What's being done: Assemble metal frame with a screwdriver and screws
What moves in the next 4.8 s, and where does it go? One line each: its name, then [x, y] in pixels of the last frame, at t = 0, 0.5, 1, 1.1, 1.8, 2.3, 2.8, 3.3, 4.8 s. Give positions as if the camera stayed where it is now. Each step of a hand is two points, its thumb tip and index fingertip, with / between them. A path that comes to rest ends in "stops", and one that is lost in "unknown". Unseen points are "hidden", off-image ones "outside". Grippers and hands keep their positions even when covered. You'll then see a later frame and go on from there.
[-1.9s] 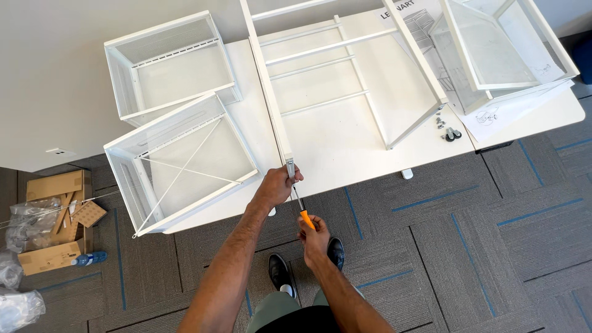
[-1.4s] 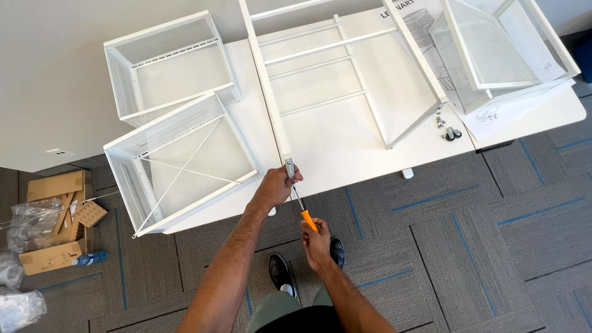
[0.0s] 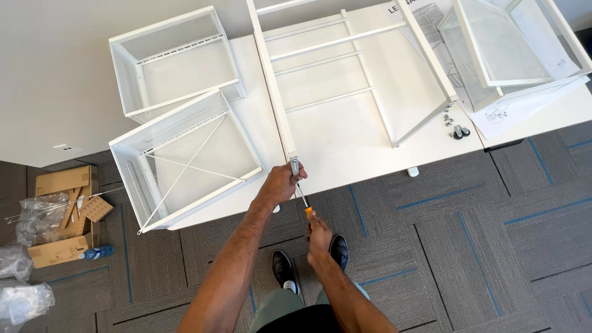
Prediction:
right hand: [311, 212]/[310, 216] [310, 212]/[310, 218] [306, 214]/[309, 219] [311, 212]/[306, 221] [320, 209]/[306, 220] [306, 210]/[309, 214] [303, 209]/[306, 212] [299, 209]/[301, 213] [305, 206]/[308, 203]

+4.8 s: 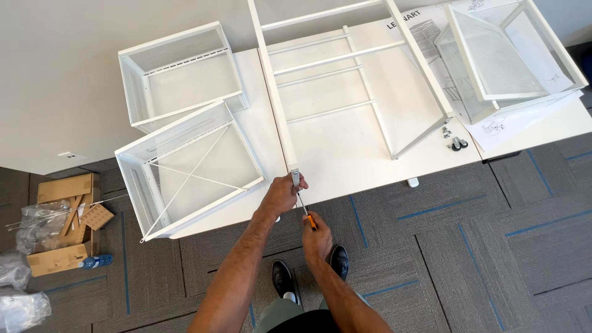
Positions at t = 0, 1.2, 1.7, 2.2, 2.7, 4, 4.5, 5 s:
orange-handled screwdriver: [308, 216] [304, 222] [306, 217] [306, 216] [442, 180] [438, 143] [444, 131] [438, 140]
left hand: [298, 186]/[303, 186] [298, 188]/[300, 188] [296, 188]/[300, 188] [296, 185]/[300, 186] [286, 194]/[301, 171] [438, 165]/[428, 158] [435, 159]/[421, 152] [349, 202]/[353, 198]
right hand: [306, 216]/[309, 213] [308, 215]/[298, 217] [298, 216]/[304, 213] [309, 207]/[298, 213] [428, 180]/[423, 183] [430, 148]/[434, 143] [439, 140]/[443, 125] [437, 117]/[433, 116]

